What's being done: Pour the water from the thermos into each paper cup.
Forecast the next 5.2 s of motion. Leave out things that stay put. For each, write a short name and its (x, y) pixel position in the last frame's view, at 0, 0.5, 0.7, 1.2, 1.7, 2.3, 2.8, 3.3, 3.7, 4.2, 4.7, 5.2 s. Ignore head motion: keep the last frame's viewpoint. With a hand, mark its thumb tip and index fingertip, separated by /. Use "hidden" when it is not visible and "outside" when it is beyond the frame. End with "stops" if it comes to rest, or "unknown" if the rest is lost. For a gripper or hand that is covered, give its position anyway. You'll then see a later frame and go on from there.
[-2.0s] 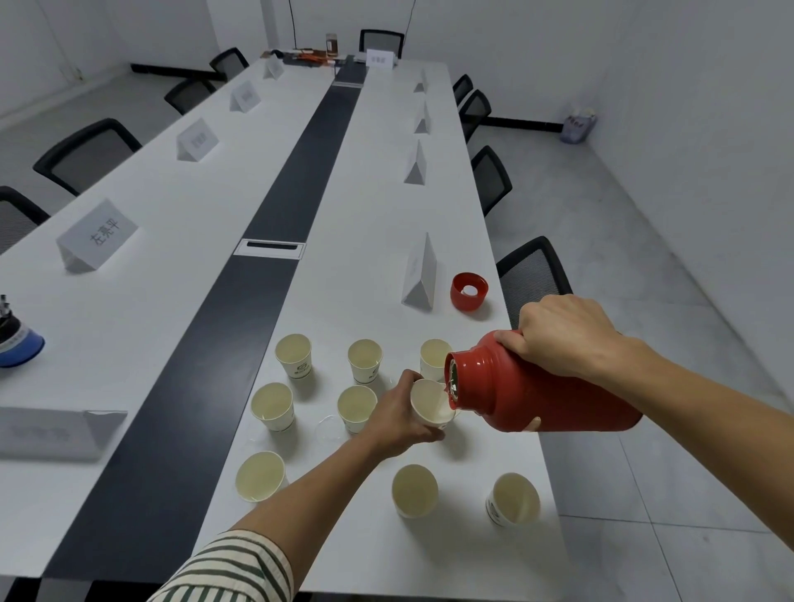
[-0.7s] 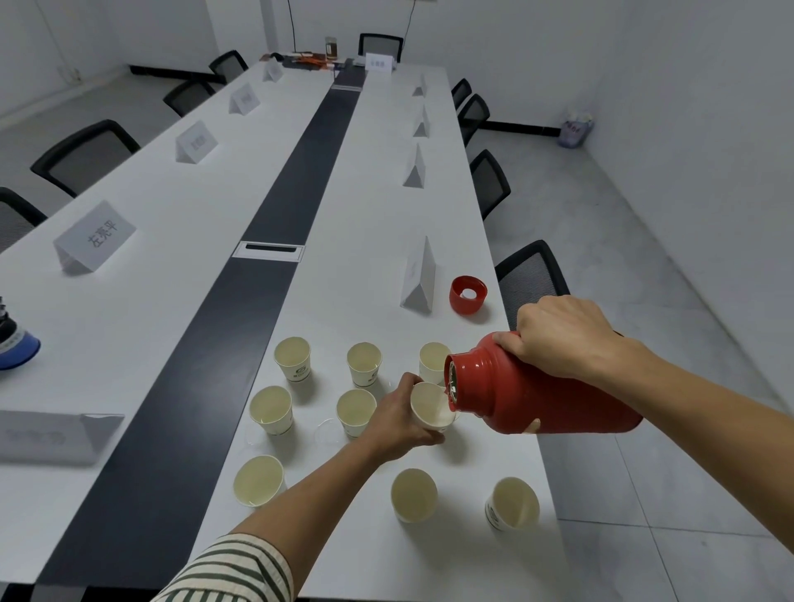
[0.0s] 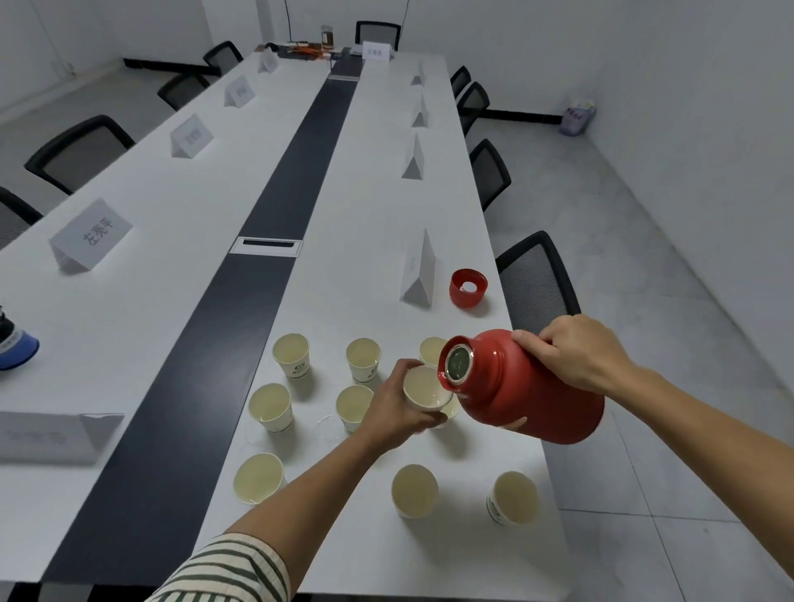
red thermos: (524, 386) (516, 396) (516, 402) (514, 401) (519, 403) (537, 393) (543, 390) (547, 384) stops
white paper cup: (426, 389) (364, 426) (353, 466) (367, 483) (362, 493) stops
white paper cup: (414, 492) (414, 492) (414, 492) (414, 492) (427, 444) (433, 394) (432, 396) (436, 397) stops
left hand: (443, 418)/(423, 369) (382, 447)/(355, 412) (368, 488)/(346, 453) (388, 518)/(375, 444) (438, 471)/(415, 433) (442, 422)/(425, 379) (441, 425)/(427, 381) (444, 425)/(431, 383) stops
right hand: (511, 325)/(563, 362) (548, 360)/(546, 401) (551, 368)/(545, 407) (549, 369)/(544, 406) (543, 365)/(546, 406) (510, 338)/(558, 373) (490, 334)/(541, 350) (490, 328)/(542, 340) stops

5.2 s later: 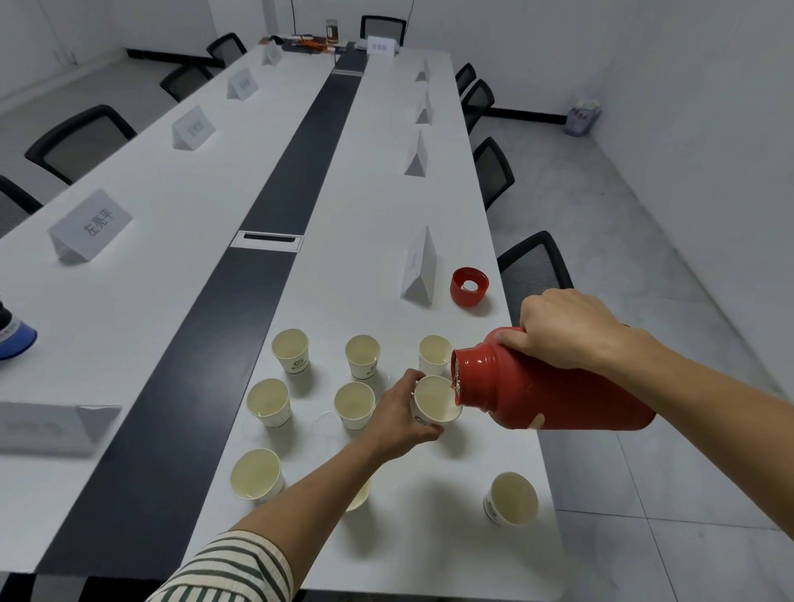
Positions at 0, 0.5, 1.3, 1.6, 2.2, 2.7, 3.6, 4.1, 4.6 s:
red thermos: (551, 385) (547, 386) (546, 393) (538, 393) (522, 393) (530, 394) (563, 370) (571, 389) (569, 385)
white paper cup: (435, 400) (433, 401) (433, 411) (442, 452) (438, 491) stops
white paper cup: (511, 499) (511, 499) (511, 499) (511, 499) (511, 499) (518, 499) (447, 397) stops
left hand: (441, 429)/(430, 386) (439, 430)/(428, 386) (440, 443)/(426, 393) (454, 479)/(432, 435) (460, 521)/(428, 457) (539, 525)/(497, 472) (466, 426)/(438, 387) (460, 431)/(441, 385) (459, 435)/(443, 388)
right hand: (489, 325)/(543, 336) (486, 325)/(541, 336) (555, 335)/(582, 383) (558, 352)/(565, 391) (546, 359)/(554, 396) (555, 365)/(564, 396) (542, 321)/(583, 349) (518, 345)/(576, 358) (509, 342)/(558, 354)

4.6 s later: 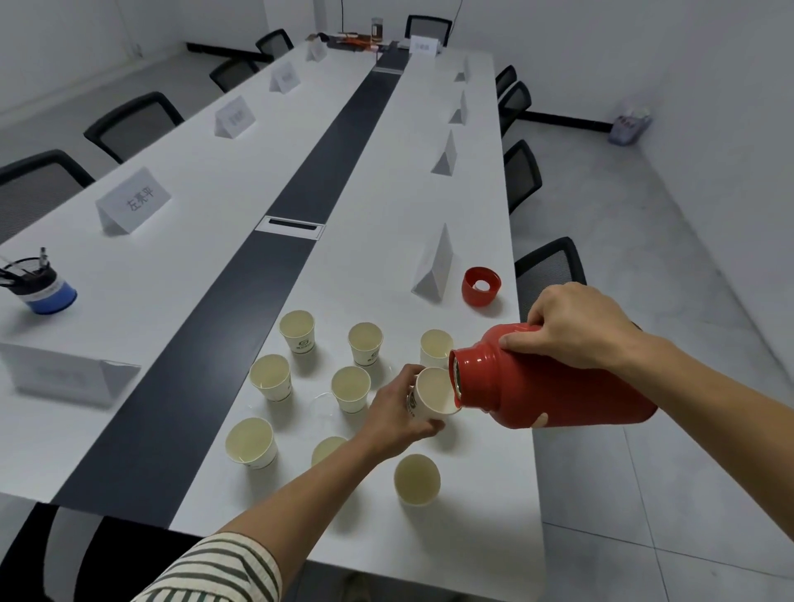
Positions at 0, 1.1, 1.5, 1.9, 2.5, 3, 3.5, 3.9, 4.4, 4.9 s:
red thermos: (550, 381) (565, 374) (568, 374) (570, 372) (568, 372) (565, 369) (563, 368) (560, 367) (554, 368) (546, 379)
white paper cup: (435, 392) (444, 398) (446, 401) (447, 401) (448, 402) (448, 405) (448, 405) (447, 406) (444, 407) (440, 398)
left hand: (443, 424)/(432, 377) (451, 431)/(438, 382) (450, 434)/(443, 383) (451, 434)/(443, 384) (454, 436)/(445, 385) (454, 438)/(445, 388) (452, 439)/(446, 389) (452, 439)/(445, 389) (449, 440)/(442, 391) (444, 431)/(438, 382)
right hand: (494, 333)/(542, 350) (501, 329)/(561, 338) (503, 329)/(563, 338) (504, 327)/(566, 335) (502, 330)/(558, 338) (500, 331)/(548, 335) (496, 332)/(545, 334) (492, 331)/(542, 332) (486, 331)/(540, 331) (503, 334)/(565, 350)

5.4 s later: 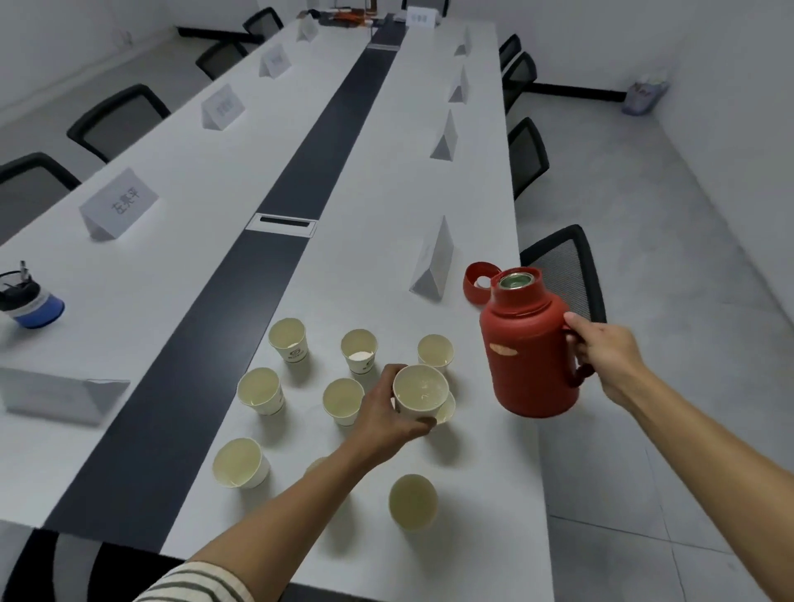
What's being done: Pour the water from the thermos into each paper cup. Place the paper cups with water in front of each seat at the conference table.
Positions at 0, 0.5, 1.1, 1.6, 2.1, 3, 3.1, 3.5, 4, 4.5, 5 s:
red thermos: (530, 345) (486, 305) (480, 308) stops
white paper cup: (413, 501) (413, 501) (413, 501) (413, 501) (413, 500) outside outside outside outside outside (718, 120)
white paper cup: (421, 391) (399, 408) (389, 416) (343, 438) (293, 487) outside outside outside outside (792, 209) (679, 141)
left hand: (431, 423)/(418, 380) (424, 432)/(397, 390) (419, 441)/(388, 399) (360, 478)/(342, 424) (301, 535)/(292, 471) outside outside outside outside outside (704, 147)/(686, 129)
right hand: (564, 313)/(568, 342) (514, 295)/(510, 310) (508, 323)/(508, 333) (450, 524)/(457, 471) (389, 528)/(418, 483) outside outside outside outside outside (711, 131)/(718, 110)

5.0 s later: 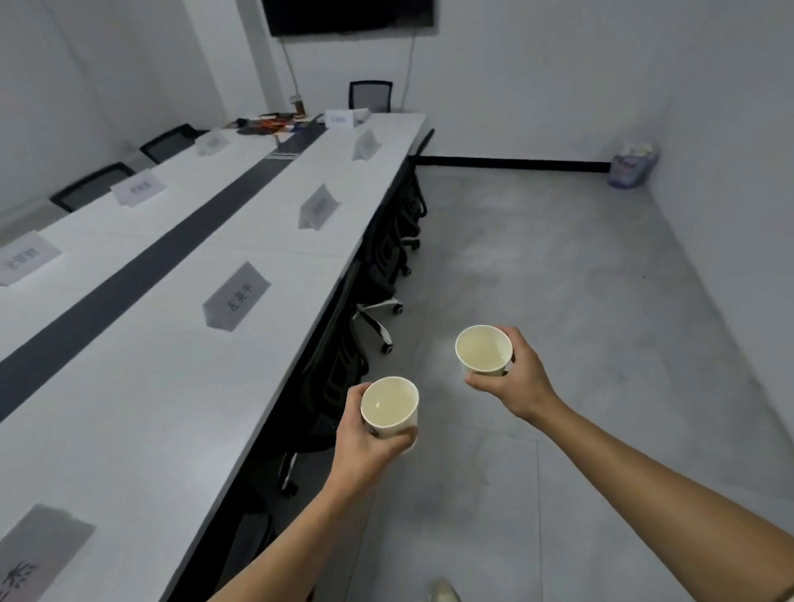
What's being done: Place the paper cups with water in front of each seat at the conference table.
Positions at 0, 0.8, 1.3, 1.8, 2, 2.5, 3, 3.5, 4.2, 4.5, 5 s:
white paper cup: (484, 353) (280, 241) (178, 278) (97, 319) (92, 330) (105, 323) (171, 257) (188, 266) (190, 258) (207, 243) hidden
white paper cup: (390, 406) (236, 308) (123, 371) (16, 451) (7, 472) (9, 477) stops
left hand: (415, 435)/(388, 392) (266, 297)/(228, 295) (154, 350)/(110, 359) (39, 423)/outside (28, 447)/outside (35, 449)/outside (165, 340)/(153, 345) (228, 337)/(208, 353) (220, 338)/(213, 349) (231, 344)/(221, 358) (335, 480)/(327, 511)
right hand: (464, 379)/(484, 335) (283, 266)/(273, 237) (190, 302)/(173, 281) (112, 342)/(99, 322) (106, 351)/(94, 332) (119, 345)/(106, 322) (176, 271)/(169, 251) (195, 281)/(185, 266) (189, 268)/(177, 262) (196, 291)/(189, 296) (238, 422)/(226, 435)

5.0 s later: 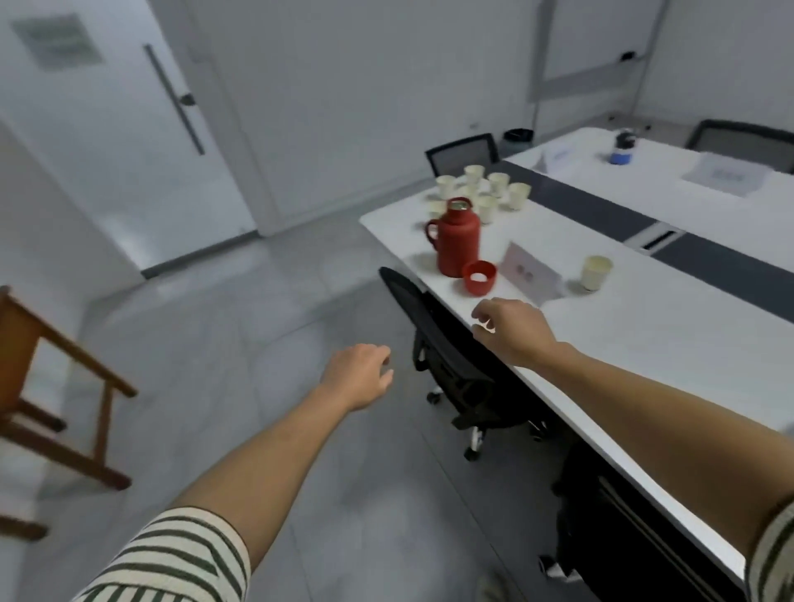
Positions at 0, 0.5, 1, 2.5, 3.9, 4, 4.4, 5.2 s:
white paper cup: (445, 186) (445, 186) (445, 186) (445, 186) (445, 186) (445, 186) (446, 187) (354, 175)
white paper cup: (474, 176) (474, 176) (474, 176) (474, 176) (474, 176) (475, 175) (476, 179) (397, 165)
left hand: (394, 364)/(387, 356) (244, 288)/(240, 287) (195, 235)/(192, 236) (353, 129)/(357, 131) (459, 171)/(481, 171) (460, 169)/(481, 171) (463, 173)/(479, 178) (384, 159)/(395, 159)
right hand: (477, 324)/(477, 319) (309, 243)/(310, 235) (248, 207)/(249, 202) (381, 139)/(389, 139) (435, 179)/(447, 190) (437, 178)/(449, 187) (445, 178)/(451, 187) (361, 170)/(355, 172)

